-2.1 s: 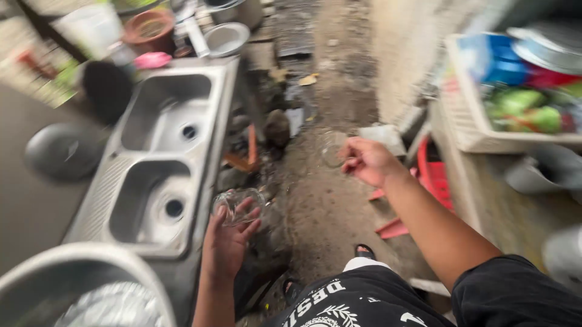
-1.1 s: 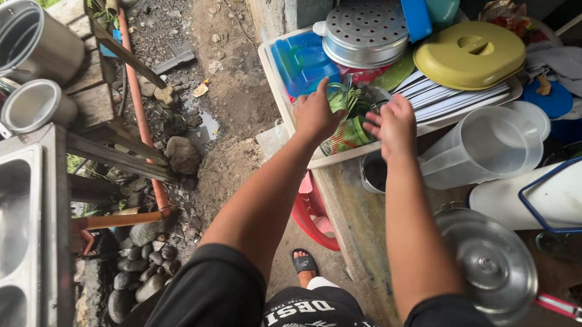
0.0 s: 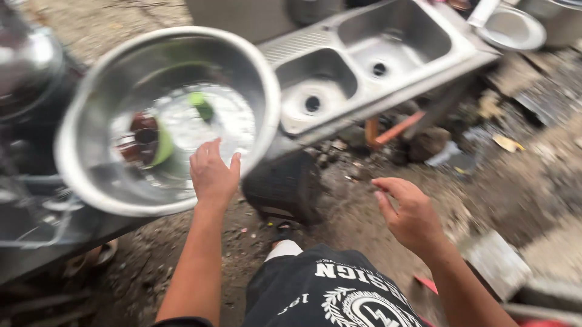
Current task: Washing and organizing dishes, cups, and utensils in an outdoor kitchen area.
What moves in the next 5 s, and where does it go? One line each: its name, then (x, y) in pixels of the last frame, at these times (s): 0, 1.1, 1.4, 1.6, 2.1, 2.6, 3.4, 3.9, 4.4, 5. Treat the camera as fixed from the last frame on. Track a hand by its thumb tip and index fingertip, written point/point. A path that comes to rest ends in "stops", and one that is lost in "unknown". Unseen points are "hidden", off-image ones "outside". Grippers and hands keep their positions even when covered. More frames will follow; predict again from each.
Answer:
green patterned cup: (201, 106) (196, 105) (272, 96) (392, 137) outside outside outside outside stops
green bowl: (155, 144) (153, 132) (200, 97) (261, 91) (439, 204) outside outside outside outside outside
dark red-brown mug: (144, 145) (163, 139) (211, 114) (263, 115) (410, 214) (522, 298) outside outside outside outside
brown and cream mug: (144, 124) (153, 115) (202, 77) (270, 75) (449, 189) outside outside outside outside outside
brown and cream mug: (129, 150) (130, 132) (169, 99) (228, 83) (416, 178) (566, 265) outside outside outside outside
left hand: (238, 155)/(220, 139) (155, 154)/(139, 150) (188, 126)/(173, 118) (236, 114)/(224, 102) (386, 190)/(382, 173) (501, 264)/(499, 240) (535, 288)/(531, 260) (552, 295)/(552, 266) (548, 300)/(552, 276) (541, 297)/(547, 274)
right hand: (381, 193)/(378, 180) (205, 115)/(202, 98) (279, 109)/(290, 91) (389, 149)/(413, 137) outside outside outside outside outside outside

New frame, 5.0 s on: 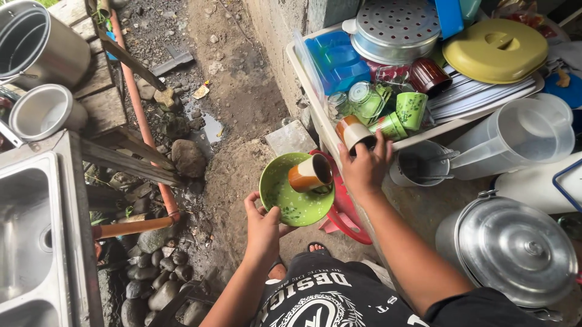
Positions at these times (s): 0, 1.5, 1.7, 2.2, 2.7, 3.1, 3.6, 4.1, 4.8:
green bowl: (296, 189) (304, 176) (309, 171) (295, 132) (283, 69) (444, 73) (456, 72) (344, 70) hidden
brown and cream mug: (309, 174) (372, 115) stops
left hand: (278, 208)/(264, 193) (281, 201)/(263, 184) (286, 196)/(267, 179) (278, 155)/(256, 147) (272, 109)/(265, 79) (376, 107)/(403, 81) (339, 148)/(339, 112) (244, 296)/(227, 280) outside
right hand: (341, 146)/(357, 145) (376, 133)/(384, 134) (379, 137)/(390, 140) (362, 142)/(369, 132) (375, 160)/(378, 149) (393, 180)/(396, 169) (396, 100)/(415, 69) (334, 87)/(342, 54) outside

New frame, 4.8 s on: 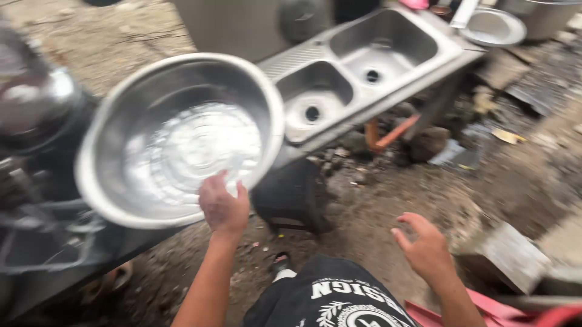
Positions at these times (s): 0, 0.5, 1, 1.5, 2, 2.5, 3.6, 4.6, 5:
large metal basin: (182, 139) (175, 139) (176, 150) (268, 80) outside (554, 106) outside outside outside
metal ladle with flat white handle: (465, 13) (465, 13) (465, 13) (465, 13) (465, 13) (465, 13) (465, 13) outside (470, 7)
left hand: (245, 185)/(235, 175) (132, 203)/(117, 212) (106, 204)/(104, 204) (184, 71)/(181, 69) outside (567, 67)/(562, 60) (483, 72)/(478, 71) (480, 17)/(467, 6) (479, 26)/(466, 15)
right hand: (397, 230)/(404, 218) (276, 142)/(292, 138) (285, 127)/(297, 128) (376, 117)/(372, 126) (535, 188)/(527, 190) (514, 221)/(500, 223) outside outside (509, 2)/(509, 1)

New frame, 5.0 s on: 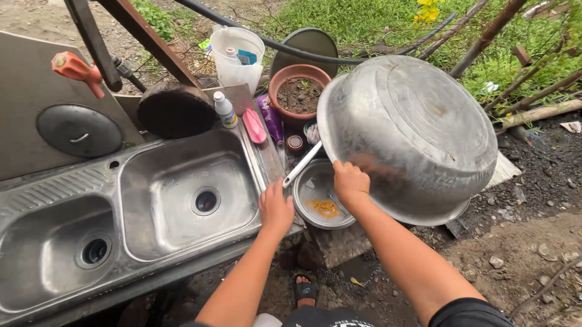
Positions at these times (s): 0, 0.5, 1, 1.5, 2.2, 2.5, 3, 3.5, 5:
large metal basin: (409, 136) (391, 144) (322, 240) stops
orange faucet knob: (67, 64) (67, 64) (67, 64) (83, 60) hidden hidden hidden hidden hidden
left hand: (290, 199)/(279, 180) outside/(155, 319) outside outside outside outside outside outside outside
right hand: (339, 172)/(339, 170) (325, 189)/(331, 176) (197, 223)/(201, 201) (66, 95)/(83, 47) unknown

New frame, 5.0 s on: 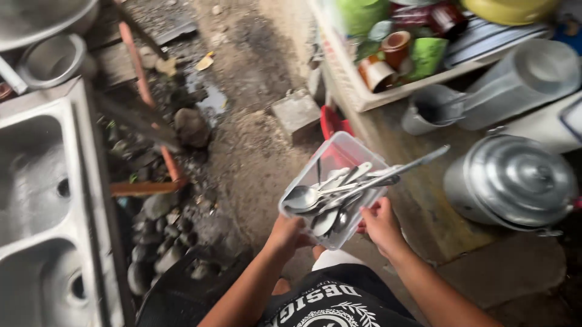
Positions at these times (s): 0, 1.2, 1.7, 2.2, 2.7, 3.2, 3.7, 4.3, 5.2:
clear plastic container of utensils: (335, 191) (410, 133) (427, 125) (427, 125) hidden hidden hidden hidden hidden
translucent plastic pitcher: (523, 80) (553, 63) (521, 82) hidden hidden hidden hidden hidden hidden
steel ladle with dotted handle: hidden hidden hidden hidden (194, 112) (194, 112) (195, 122) (168, 97) outside
left hand: (301, 223)/(299, 209) (367, 145)/(365, 150) (355, 153)/(346, 145) (218, 176)/(212, 174) (185, 159)/(181, 160) (184, 154)/(182, 154) (188, 156)/(185, 154) (185, 154)/(185, 154) outside
right hand: (359, 209)/(366, 206) (560, 84)/(560, 89) (515, 87)/(520, 93) unknown

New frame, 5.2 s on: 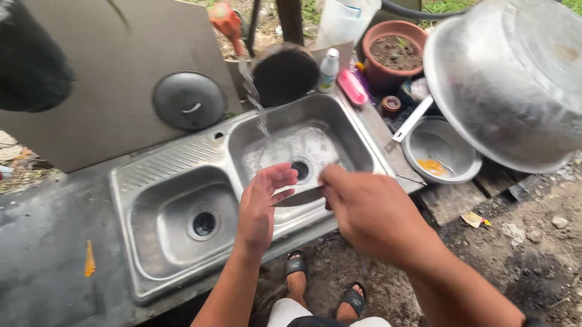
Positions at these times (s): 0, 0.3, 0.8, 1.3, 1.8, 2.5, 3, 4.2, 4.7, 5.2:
steel ladle with dotted handle: (300, 195) (239, 139) (251, 124) (259, 129) (262, 152) (296, 158) (282, 192) (292, 191) (298, 187) (302, 183)
orange scrubbing net: (431, 166) (431, 166) (431, 166) (431, 166) (391, 170) (323, 176) (295, 149) (295, 154) (308, 142) (309, 137)
left hand: (258, 172)/(286, 167) (227, 125)/(238, 121) (250, 105)/(249, 102) (253, 115)/(250, 107) (238, 164)/(233, 153) (276, 193)/(274, 180) (271, 216)/(270, 203) (290, 236)/(294, 218) (293, 240)/(303, 219) (307, 242)/(313, 222)
right hand: (324, 190)/(324, 187) (251, 113)/(253, 111) (239, 84)/(235, 80) (245, 96)/(239, 90) (413, 165)/(413, 163) (320, 167)/(322, 171) (286, 150)/(295, 147) (293, 145)/(293, 147) (309, 131)/(306, 130) (318, 129)/(312, 126)

